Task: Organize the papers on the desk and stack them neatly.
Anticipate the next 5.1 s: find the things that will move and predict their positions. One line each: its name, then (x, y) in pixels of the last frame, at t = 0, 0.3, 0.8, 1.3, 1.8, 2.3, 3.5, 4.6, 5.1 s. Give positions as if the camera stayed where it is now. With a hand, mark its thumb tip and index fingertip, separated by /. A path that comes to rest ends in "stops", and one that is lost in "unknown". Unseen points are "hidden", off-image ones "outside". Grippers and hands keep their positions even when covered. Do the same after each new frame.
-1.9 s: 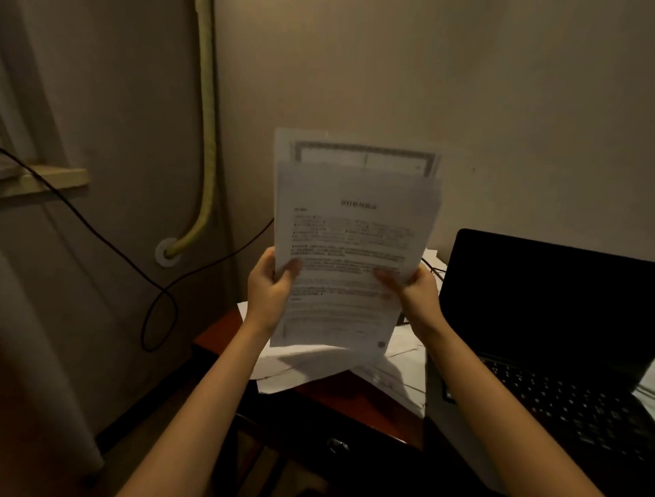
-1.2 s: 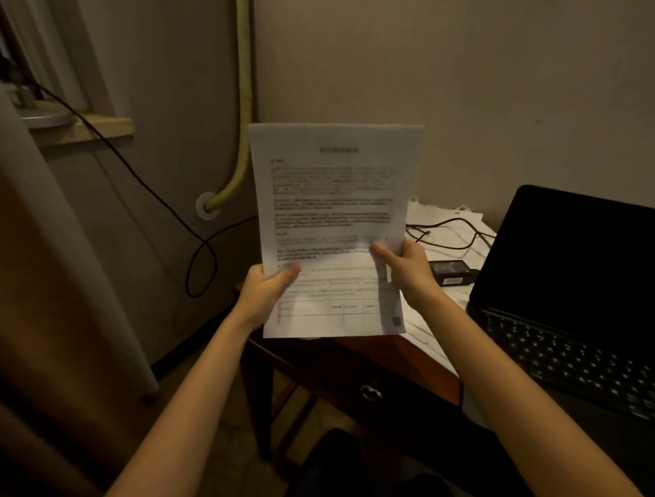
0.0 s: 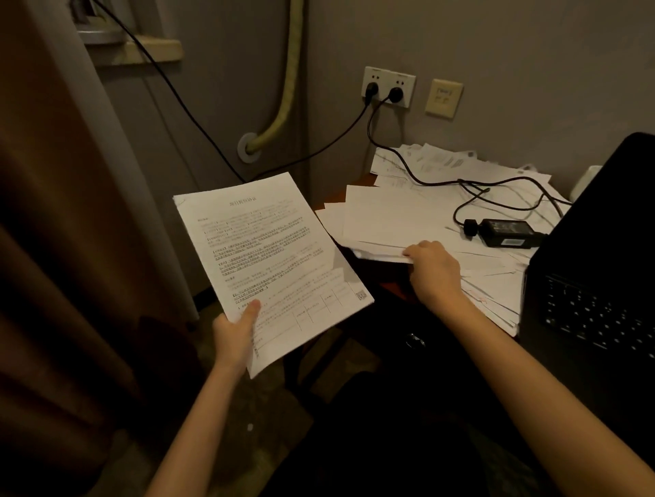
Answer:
stack of white papers: (271, 261) (289, 267) (305, 275) (320, 264) (326, 260) (324, 256) (337, 259) (335, 265) (323, 245)
blank white sheets: (374, 236) (358, 187) (329, 275) (336, 260) (334, 261) hidden hidden hidden hidden
blank white sheets: (404, 213) (404, 213) (404, 213) (405, 209) (351, 181) (332, 250) (347, 256) hidden hidden
sheets printed with a table: hidden hidden hidden hidden hidden (433, 226) (447, 212) (330, 253) (328, 243)
left hand: (258, 303)/(255, 293) (270, 300)/(266, 285) (307, 292)/(288, 271) (310, 279)/(291, 260) (294, 264)/(294, 249) (301, 270)/(292, 257) (317, 275)/(293, 254) (322, 277)/(287, 273) (313, 257)/(302, 244)
right hand: (421, 262)/(406, 253) (386, 214)/(394, 217) (315, 225)/(314, 240) (449, 238)/(457, 203) (388, 210)/(387, 209) (330, 234)/(323, 238) (476, 217)/(471, 214) (370, 257)/(377, 244) (372, 252)/(390, 222)

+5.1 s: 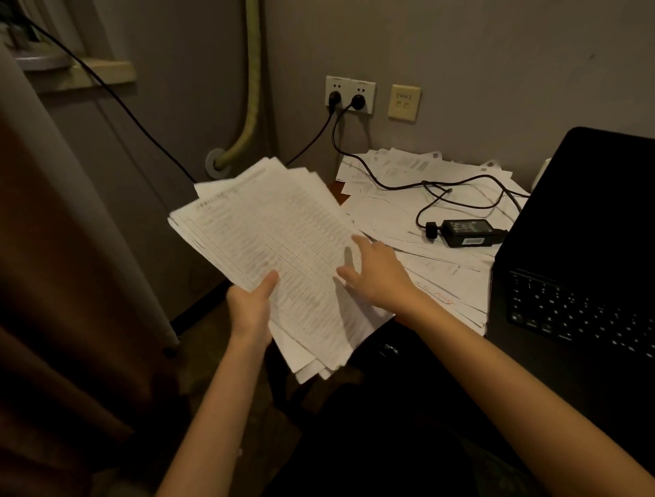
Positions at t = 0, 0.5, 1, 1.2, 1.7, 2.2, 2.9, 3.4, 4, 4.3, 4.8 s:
stack of white papers: (287, 261) (329, 151) (363, 175) (359, 176) (352, 180) (302, 235) (292, 240) (331, 237) (303, 264) (312, 267) (309, 269)
sheets printed with a table: (287, 261) (318, 144) (366, 169) (362, 170) (354, 176) (303, 233) (293, 237) (331, 234) (298, 261) hidden hidden
printed sheets with blank backs: hidden hidden hidden hidden hidden (405, 244) (396, 226) (404, 175) (318, 238) (313, 263) (314, 269)
left hand: (276, 276)/(265, 262) (287, 177)/(281, 160) (325, 159)/(310, 147) (319, 157)/(304, 141) (312, 228)/(306, 224) (279, 272)/(278, 273) (266, 270)/(267, 264) (300, 264)/(304, 260) (287, 263)/(301, 276) (255, 261)/(289, 274) (285, 282)/(287, 274)
right hand: (336, 264)/(353, 232) (394, 170)/(401, 157) (399, 214)/(407, 197) (404, 198)/(404, 191) (388, 244)/(387, 237) (403, 243)/(399, 241) (415, 238)/(412, 230) (435, 192)/(439, 191) (312, 201)/(313, 220) (344, 231)/(354, 226) (357, 284)/(365, 246)

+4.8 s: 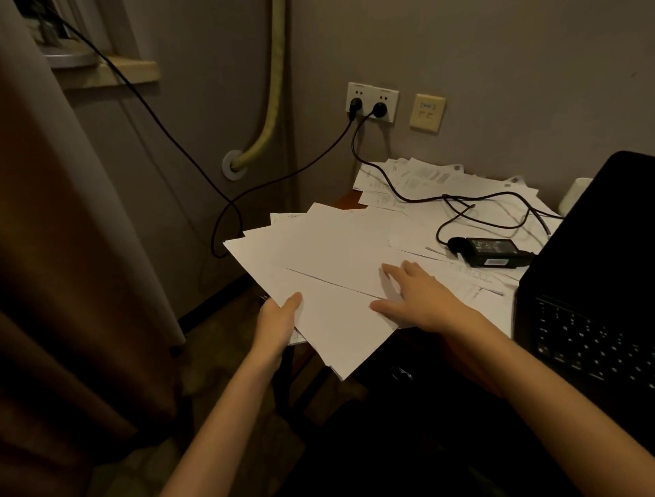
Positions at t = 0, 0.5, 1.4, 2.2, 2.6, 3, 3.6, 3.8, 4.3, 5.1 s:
stack of white papers: (322, 282) (332, 282) (334, 286) (345, 203) (400, 162) (394, 170) (346, 210) (319, 236) (325, 257) (347, 265)
printed sheets with blank backs: (327, 282) (337, 282) (345, 277) (344, 208) (399, 168) (395, 170) (346, 210) (319, 236) (325, 257) (347, 265)
bundle of white sheets: hidden hidden hidden hidden hidden hidden hidden (453, 270) (421, 253) (426, 184)
left hand: (297, 294)/(300, 285) (307, 292)/(306, 284) (291, 271)/(302, 277) (294, 239)/(294, 218) (343, 180)/(331, 164) (355, 173)/(338, 157) (320, 253)/(312, 244) (297, 269)/(286, 260) (301, 283)/(292, 275) (320, 283)/(313, 274)
right hand: (372, 301)/(382, 261) (416, 303)/(404, 271) (338, 323)/(343, 324) (406, 221)/(412, 207) (431, 202)/(458, 183) (428, 196)/(456, 177) (393, 250)/(402, 238) (405, 239)/(395, 248) (422, 268)/(423, 251) (481, 210)/(476, 203)

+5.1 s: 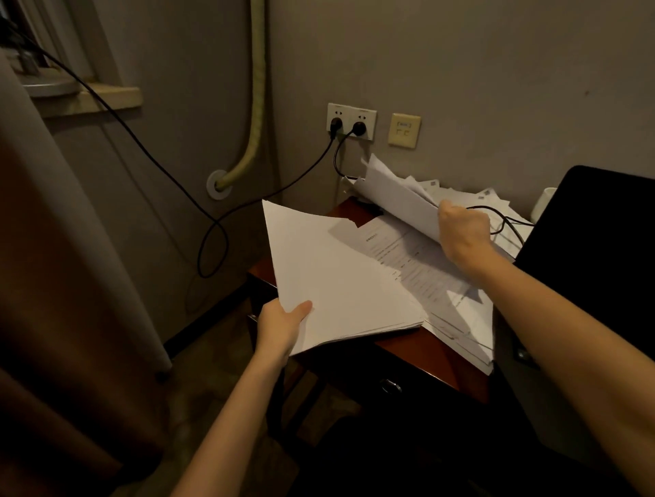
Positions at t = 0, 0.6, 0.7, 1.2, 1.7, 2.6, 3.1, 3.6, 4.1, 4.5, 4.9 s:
stack of white papers: (333, 282) (327, 302) (324, 306) (333, 299) (329, 292) (315, 308) (306, 230) (353, 186) (351, 195) (337, 233) (358, 195)
bundle of white sheets: (404, 200) (339, 255) (324, 254) (343, 284) (334, 280) (320, 297) (305, 230) (353, 185) (353, 194) (338, 232) (359, 193)
left hand: (307, 300)/(300, 292) (295, 291)/(306, 296) (280, 287)/(302, 299) (302, 306)/(292, 301) (308, 285)/(302, 278) (300, 298)/(291, 297) (292, 260)/(281, 241) (319, 199)/(302, 201) (321, 211)/(307, 202) (306, 239)/(294, 227) (320, 194)/(307, 190)
right hand: (457, 224)/(452, 217) (347, 235)/(345, 229) (302, 256)/(326, 271) (379, 278)/(406, 259) (363, 276)/(398, 257) (346, 283)/(387, 267) (362, 239)/(367, 232) (380, 224)/(396, 205) (370, 244)/(396, 219) (380, 245)/(391, 233) (396, 208)/(421, 184)

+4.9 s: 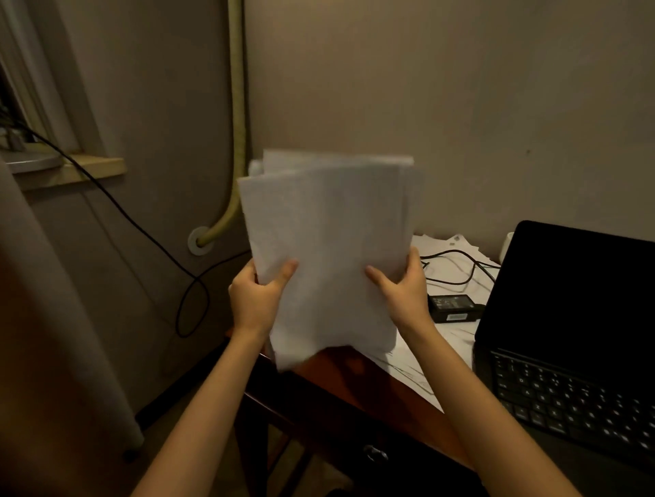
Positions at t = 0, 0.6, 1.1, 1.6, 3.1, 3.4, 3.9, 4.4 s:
stack of white papers: (330, 256) (336, 295) (314, 326) (279, 348) (290, 377) (299, 372) (298, 364) (256, 355)
bundle of white sheets: (330, 256) (336, 295) (314, 326) (279, 348) hidden hidden hidden hidden
printed document with red mark: (384, 326) (384, 326) (384, 326) (384, 326) (328, 345) (314, 372) (303, 365) (255, 356)
blank white sheets: hidden hidden hidden hidden hidden (407, 366) (407, 366) (391, 365)
left hand: (292, 258)/(280, 254) (307, 289)/(300, 278) (273, 346)/(273, 344) (242, 374)/(240, 371) (254, 356)/(276, 362) (283, 370)/(278, 354) (266, 370)/(263, 351) (235, 383)/(220, 369)
right hand: (367, 267)/(388, 243) (375, 304)/(374, 295) (365, 311)/(360, 317) (380, 353)/(387, 334) (296, 359)/(293, 344) (332, 325)/(344, 325) (360, 338)/(360, 329) (401, 363)/(394, 348)

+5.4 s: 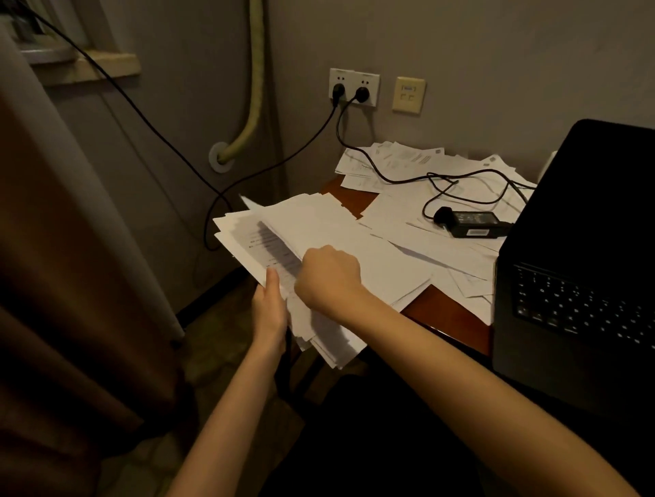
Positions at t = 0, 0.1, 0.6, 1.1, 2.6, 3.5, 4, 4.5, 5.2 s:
stack of white papers: (297, 266) (301, 273) (316, 272) (321, 264) (301, 252) (307, 278) (307, 281) (297, 273) (309, 275)
blank white sheets: (333, 251) (294, 264) (312, 262) (323, 256) hidden hidden hidden hidden hidden
blank white sheets: hidden (422, 240) (422, 240) (425, 235) (345, 256) (332, 226) (309, 256) (289, 267) (309, 274)
left hand: (272, 265)/(285, 264) (273, 260)/(282, 258) (267, 248)/(288, 254) (303, 279)/(293, 259) (257, 260)/(296, 256) (271, 262)/(290, 256) (266, 259)/(292, 259) (249, 281)/(273, 268) (282, 284)/(279, 281)
right hand: (301, 272)/(307, 267) (290, 261)/(302, 274) (398, 250)/(401, 231) (416, 242)/(420, 234) (328, 323)/(325, 294) (373, 314)/(374, 294) (290, 270)/(321, 267) (371, 276)/(344, 275) (378, 325)/(385, 347)

